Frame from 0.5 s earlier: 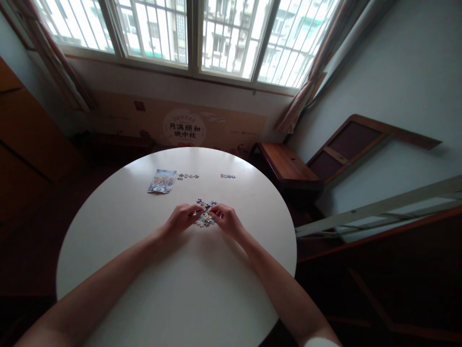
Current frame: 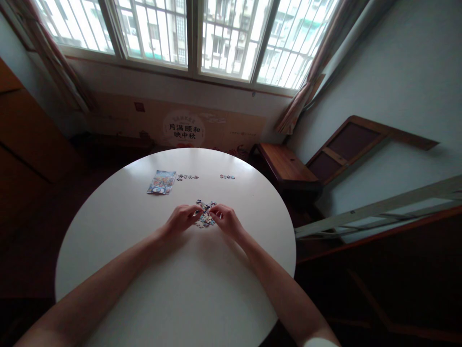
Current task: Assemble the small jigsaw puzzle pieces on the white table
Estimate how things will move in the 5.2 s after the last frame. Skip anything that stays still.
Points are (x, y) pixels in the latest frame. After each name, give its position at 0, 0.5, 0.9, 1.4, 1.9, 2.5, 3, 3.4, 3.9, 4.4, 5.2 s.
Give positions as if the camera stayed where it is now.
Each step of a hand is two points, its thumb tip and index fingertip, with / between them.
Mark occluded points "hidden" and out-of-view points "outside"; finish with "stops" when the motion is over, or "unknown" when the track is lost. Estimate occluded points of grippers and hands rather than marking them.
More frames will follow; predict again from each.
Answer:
small jigsaw piece: hidden hidden hidden hidden hidden (207, 211) (206, 214) (206, 214) (228, 199) (229, 194) (227, 182)
right hand: (210, 214)/(208, 214) (211, 213)/(209, 214) (211, 213)/(209, 213) (212, 212)/(210, 211) (212, 212)/(209, 211) (210, 215)/(206, 210) (210, 215)/(207, 215) (208, 219)/(205, 216) (230, 203)/(230, 201) (227, 202)/(225, 198) (221, 191)/(224, 181)

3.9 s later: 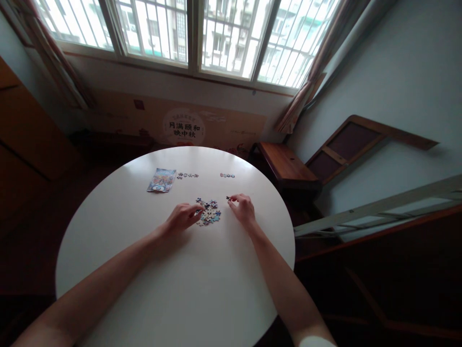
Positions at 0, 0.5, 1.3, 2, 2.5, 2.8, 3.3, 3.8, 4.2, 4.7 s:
small jigsaw piece: (228, 198) (229, 193) (227, 180) (236, 176) stops
left hand: (200, 214)/(204, 212) (200, 214)/(203, 214) (201, 213)/(203, 212) (200, 212)/(203, 212) (200, 212)/(203, 212) (200, 212)/(203, 212) (198, 207)/(200, 206) (191, 203)/(194, 202) stops
right hand: (230, 202)/(229, 200) (227, 201)/(224, 197) (220, 189)/(224, 180) (234, 182)/(237, 176) (233, 182)/(235, 180) (236, 181)/(240, 173) (220, 198)/(218, 194) (217, 204)/(215, 202) stops

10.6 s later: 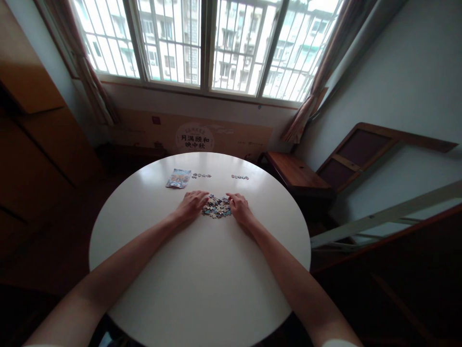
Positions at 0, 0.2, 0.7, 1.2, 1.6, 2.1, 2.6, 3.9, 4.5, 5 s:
left hand: (208, 199)/(210, 194) (207, 197)/(209, 193) (204, 196)/(201, 198) (197, 193)/(190, 197) (194, 191)/(187, 195) (199, 195)/(192, 198) (198, 195)/(191, 197) (206, 204)/(208, 204) (207, 199)/(198, 204) (207, 201)/(198, 204)
right hand: (231, 201)/(225, 194) (231, 201)/(225, 194) (231, 200)/(226, 193) (231, 193)/(229, 191) (234, 191)/(231, 192) (233, 194)/(231, 196) (233, 200)/(230, 199) (230, 206)/(225, 204) (231, 205)/(228, 203) (232, 207)/(230, 206)

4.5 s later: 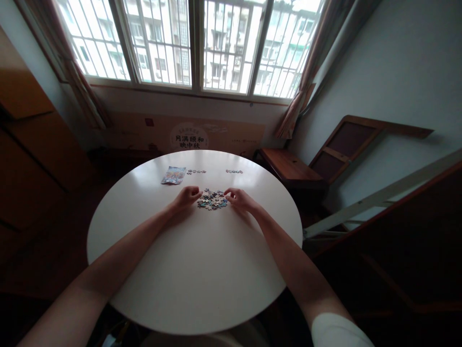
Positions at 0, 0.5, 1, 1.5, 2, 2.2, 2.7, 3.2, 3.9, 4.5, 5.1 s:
left hand: (202, 194)/(194, 199) (203, 195)/(194, 199) (203, 194)/(195, 198) (203, 194)/(195, 199) (204, 195)/(196, 200) (204, 195)/(196, 201) (208, 195)/(208, 194) (213, 206)/(213, 202) (211, 200)/(210, 196) (212, 200)/(208, 198) (211, 200)/(208, 200)
right hand: (226, 197)/(223, 196) (227, 200)/(226, 199) (225, 201)/(226, 200) (226, 200)/(227, 199) (226, 200)/(226, 199) (226, 200)/(227, 200) (222, 197)/(222, 195) (216, 205)/(213, 197) (214, 197)/(214, 197) stops

